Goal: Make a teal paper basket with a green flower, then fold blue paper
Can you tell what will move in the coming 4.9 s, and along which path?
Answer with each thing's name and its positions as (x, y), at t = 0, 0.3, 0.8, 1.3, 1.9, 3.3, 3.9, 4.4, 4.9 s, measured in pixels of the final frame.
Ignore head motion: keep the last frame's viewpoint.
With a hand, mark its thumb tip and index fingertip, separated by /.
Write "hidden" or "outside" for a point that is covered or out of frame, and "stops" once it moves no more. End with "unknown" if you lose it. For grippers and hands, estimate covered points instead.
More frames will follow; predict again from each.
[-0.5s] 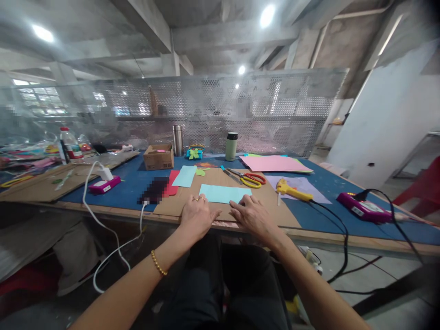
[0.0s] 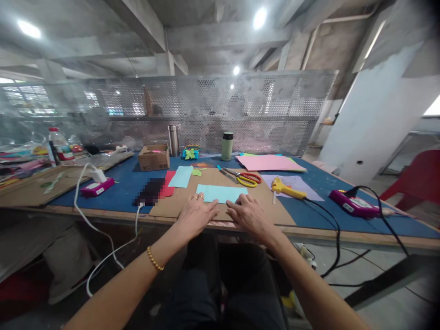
left hand: (217, 210)/(217, 200) (217, 210)/(218, 200) (218, 210)/(221, 202) stops
right hand: (228, 209)/(228, 207) (228, 210)/(228, 206) (235, 206)/(235, 210) (233, 210)/(233, 206) (237, 209)/(244, 209) (235, 209)/(238, 209) (246, 207)/(251, 214) (252, 215)/(251, 217) (229, 201)/(235, 206)

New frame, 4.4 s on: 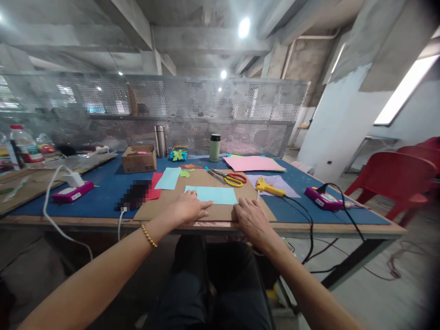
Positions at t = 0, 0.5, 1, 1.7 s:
left hand: (208, 214)/(212, 204) (207, 214)/(211, 204) (207, 202)/(195, 201) (212, 204)/(201, 202)
right hand: (238, 213)/(237, 216) (216, 201)/(222, 206) (221, 205)/(229, 208) (218, 204)/(229, 209)

